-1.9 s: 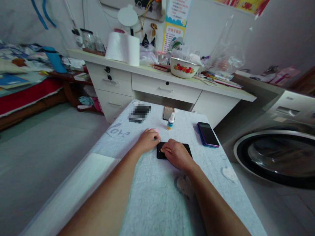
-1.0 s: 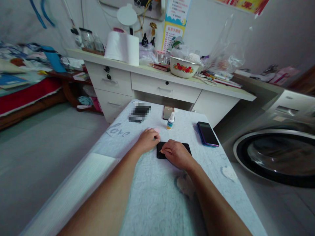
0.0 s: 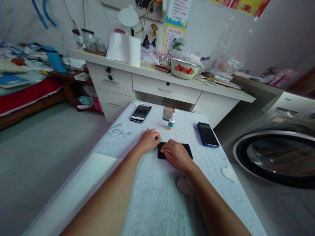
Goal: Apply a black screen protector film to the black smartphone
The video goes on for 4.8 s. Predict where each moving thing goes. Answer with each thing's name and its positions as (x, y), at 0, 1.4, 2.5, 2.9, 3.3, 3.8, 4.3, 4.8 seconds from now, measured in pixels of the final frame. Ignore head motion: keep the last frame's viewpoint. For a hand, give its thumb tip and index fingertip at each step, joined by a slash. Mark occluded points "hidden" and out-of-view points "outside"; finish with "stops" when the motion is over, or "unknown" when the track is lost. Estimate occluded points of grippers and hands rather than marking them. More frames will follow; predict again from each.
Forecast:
small yellowish cleaning wipe: (162, 151) (162, 147) (159, 147) (159, 142) (159, 144) (160, 156) (162, 157) (166, 156)
right hand: (164, 150)/(162, 153) (162, 147)/(162, 149) (160, 148)/(159, 151) (160, 142)/(159, 143) (160, 144)/(159, 146) (161, 156)/(158, 158) (165, 157)/(161, 159) (168, 156)/(165, 159)

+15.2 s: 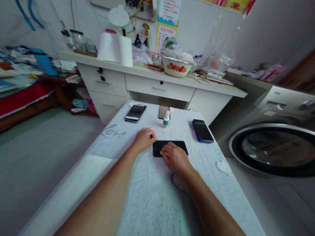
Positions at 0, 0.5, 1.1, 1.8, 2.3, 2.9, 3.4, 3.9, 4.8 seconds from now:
small yellowish cleaning wipe: (161, 153) (158, 152) (160, 152) (160, 151) (157, 150) (161, 148) (155, 149) (154, 154) (154, 149)
right hand: (163, 153)/(162, 155) (159, 152)/(159, 154) (162, 152)/(162, 155) (161, 151)/(161, 154) (159, 150)/(158, 153) (162, 148)/(162, 150) (156, 149)/(155, 153) (155, 154)/(154, 157) (155, 150)/(154, 154)

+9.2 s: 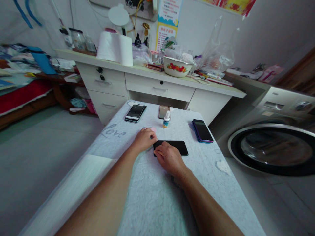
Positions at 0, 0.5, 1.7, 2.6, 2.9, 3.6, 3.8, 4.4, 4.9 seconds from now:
small yellowish cleaning wipe: (155, 153) (156, 153) (156, 153) (155, 153) (155, 153) (156, 153) (156, 153) (156, 153) (162, 152)
right hand: (156, 152)/(155, 154) (156, 153)/(155, 155) (157, 153)/(156, 155) (157, 153)/(155, 154) (157, 154)/(155, 155) (157, 153)/(155, 154) (157, 153)/(155, 154) (158, 154)/(156, 154) (163, 151)/(162, 153)

